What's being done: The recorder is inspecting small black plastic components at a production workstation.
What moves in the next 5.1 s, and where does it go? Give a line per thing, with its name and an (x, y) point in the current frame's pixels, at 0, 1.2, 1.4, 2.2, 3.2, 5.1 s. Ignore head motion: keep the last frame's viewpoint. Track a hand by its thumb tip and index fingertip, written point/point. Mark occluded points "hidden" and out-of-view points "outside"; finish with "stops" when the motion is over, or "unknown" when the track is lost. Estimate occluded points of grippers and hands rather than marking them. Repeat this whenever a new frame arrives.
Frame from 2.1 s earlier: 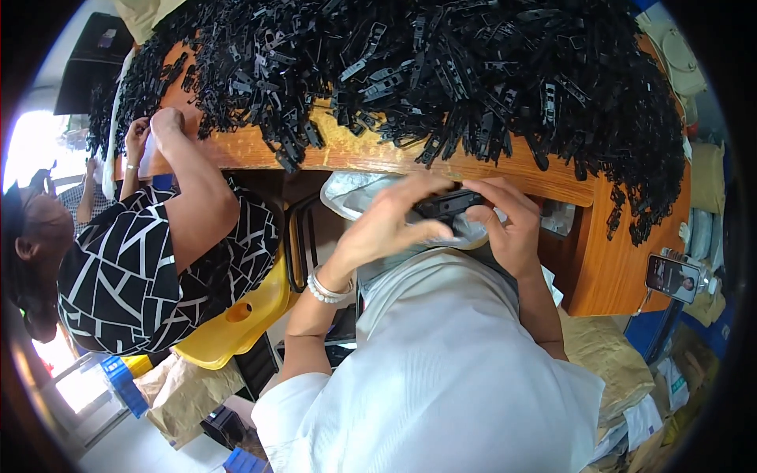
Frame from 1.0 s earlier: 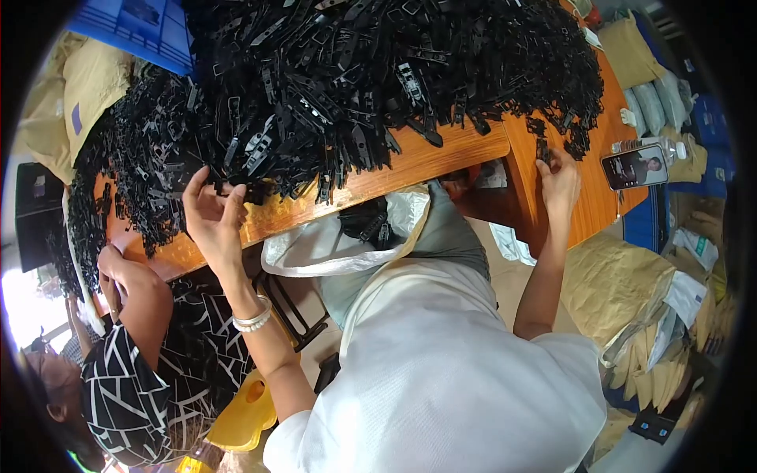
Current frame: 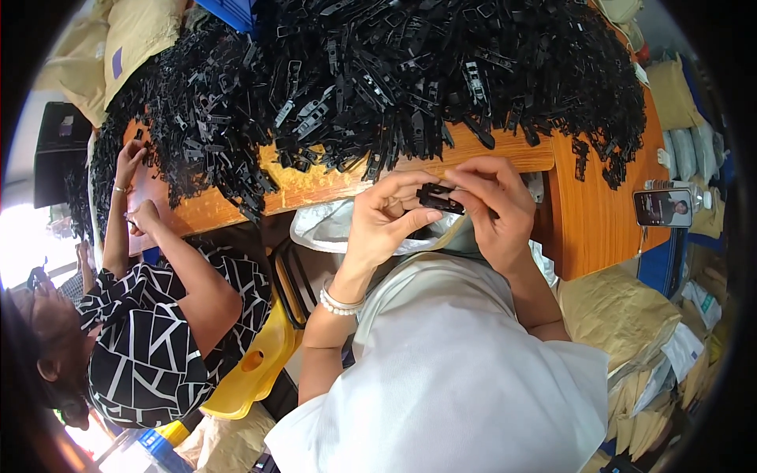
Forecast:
black plastic clip assembly: (441, 199) (420, 194) (430, 194) (392, 161) (400, 173) (380, 376)
left hand: (435, 215)/(432, 176) (376, 184)/(379, 171) (339, 109)/(342, 91) (359, 149)/(371, 156) (332, 109)/(332, 104) (364, 326)/(375, 305)
right hand: (455, 195)/(452, 181) (445, 205)/(441, 190) (461, 192)/(454, 187) (423, 168)/(423, 159) (431, 178)/(426, 160) (434, 343)/(428, 314)

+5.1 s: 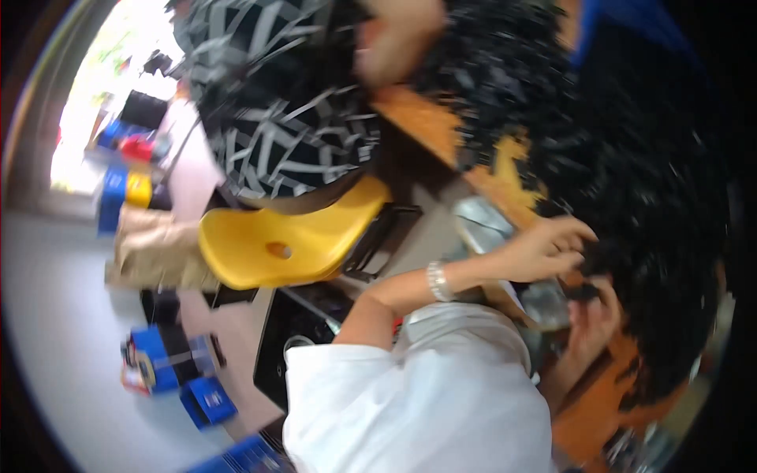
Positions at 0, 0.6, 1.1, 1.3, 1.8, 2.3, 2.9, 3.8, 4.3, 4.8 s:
black plastic clip assembly: (582, 291) (545, 256) (543, 231) hidden hidden hidden hidden hidden hidden hidden
black plastic buckle frame: hidden hidden hidden hidden (456, 123) (580, 175) (596, 228) hidden hidden hidden
black plastic clip assembly: hidden hidden hidden hidden hidden (643, 299) (599, 230) (577, 239) (601, 234) (596, 219)
left hand: (575, 258)/(586, 250) (531, 267)/(553, 240) (534, 227)/(542, 206) (442, 130)/(427, 130) (454, 119)/(452, 120) (579, 187)/(582, 167) (592, 240)/(602, 221) (577, 218)/(580, 236) (576, 174)/(586, 172) (573, 167)/(576, 161)
right hand: (591, 298)/(587, 282) (556, 265)/(576, 234) (564, 242)/(566, 228) (556, 242)/(555, 229) (620, 261)/(619, 258) (642, 297)/(647, 299) (605, 244)/(614, 239) (587, 248)/(591, 240) (613, 241)/(606, 240) (603, 229)/(597, 226)

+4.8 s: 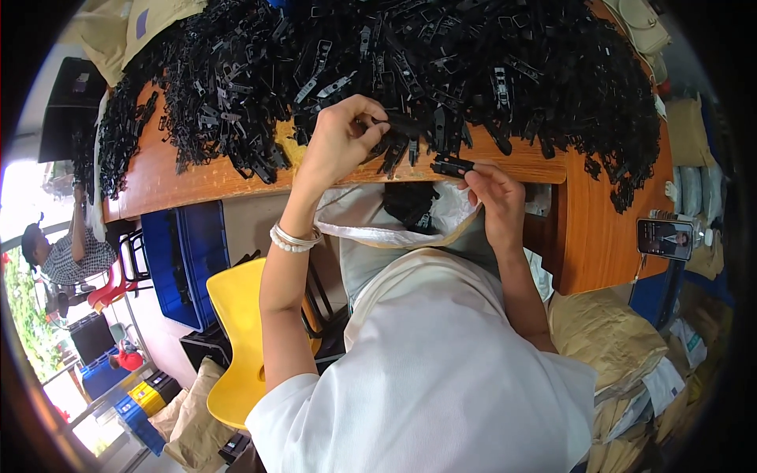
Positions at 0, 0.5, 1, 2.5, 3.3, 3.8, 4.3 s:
black plastic clip assembly: (453, 167) (429, 158) (402, 174) (445, 156) (467, 159) (449, 145) (419, 171)
left hand: (381, 129)/(380, 119) (399, 142)/(404, 174) (416, 177)/(410, 183) outside outside (380, 33)/(363, 35) (399, 147)/(411, 129)
right hand: (470, 174)/(463, 172) (450, 166)/(447, 159) (425, 191)/(427, 178) (467, 162)/(459, 148) (486, 165)/(479, 151) (472, 154)/(464, 137) (441, 176)/(438, 155)

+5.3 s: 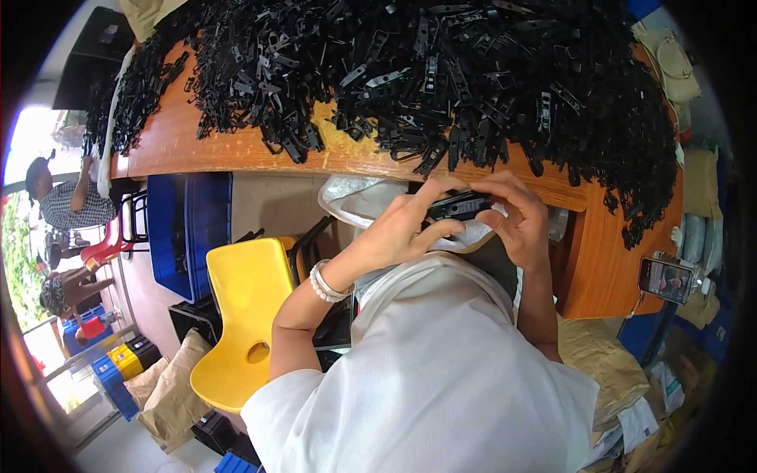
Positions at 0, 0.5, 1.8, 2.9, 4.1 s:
black plastic clip assembly: hidden hidden hidden (466, 194) (524, 180)
left hand: (460, 226)/(461, 195) (293, 145)/(289, 144) (344, 129)/(340, 115) (448, 192)/(449, 173) (471, 99)/(472, 94)
right hand: (475, 211)/(477, 184) (462, 218)/(454, 208) (624, 197)/(630, 190) (489, 215)/(486, 198) (538, 191)/(534, 187)

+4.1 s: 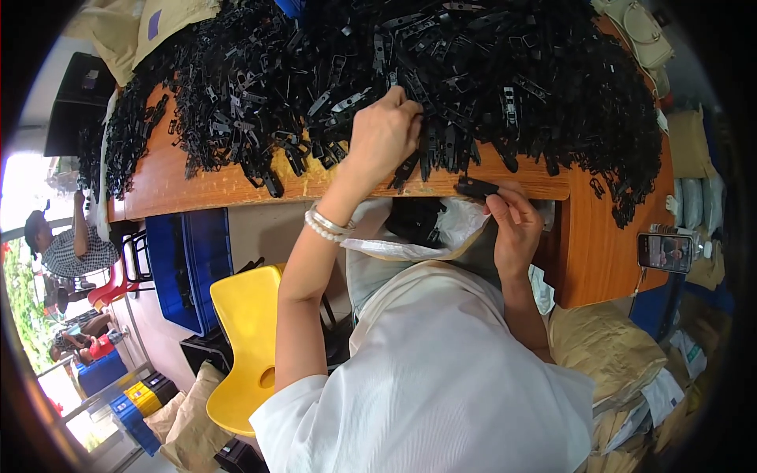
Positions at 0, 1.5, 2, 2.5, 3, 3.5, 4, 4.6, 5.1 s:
black plastic clip assembly: (477, 188) (449, 159) (490, 172) (457, 186) (443, 203) (431, 209) hidden hidden hidden
black plastic clip assembly: hidden hidden hidden hidden hidden hidden hidden (343, 150) (410, 153)
left hand: (415, 117)/(415, 112) (468, 171)/(463, 180) (364, 28)/(346, 27) (405, 95)/(402, 101) (439, 213)/(443, 182) (425, 230)/(429, 198) (283, 164)/(276, 168) (364, 147)/(340, 132) (417, 159)/(400, 133)
right hand: (492, 197)/(488, 193) (473, 179)/(474, 157) (511, 181)/(504, 167) (481, 189)/(476, 169) (461, 210)/(463, 189) (447, 214)/(448, 184) (443, 225)/(432, 217) (579, 172)/(581, 168) (581, 158)/(584, 155)

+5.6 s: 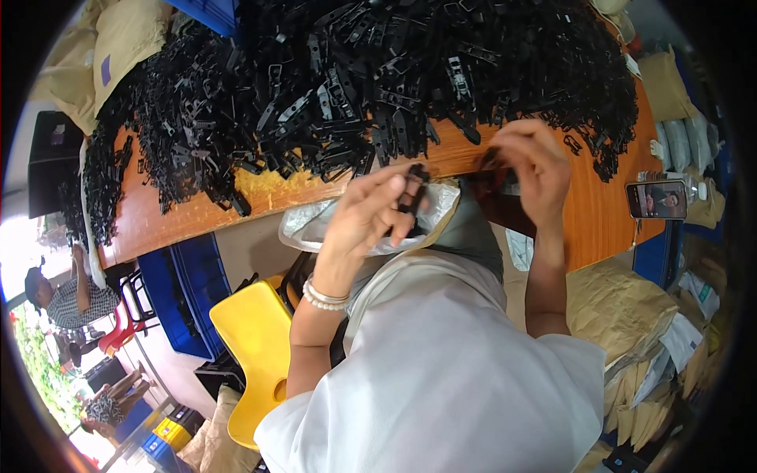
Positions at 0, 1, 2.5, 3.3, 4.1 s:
black plastic clip assembly: (412, 192) (433, 186) (446, 178) (409, 177) (400, 164)
left hand: (392, 173)/(419, 167) (348, 185)/(345, 179) (370, 119)/(371, 100) (370, 162)/(386, 184) (339, 132)/(341, 134)
right hand: (508, 148)/(500, 139) (449, 195)/(445, 185) (460, 190)/(455, 184) (430, 184)/(429, 175) (420, 173)/(414, 157)

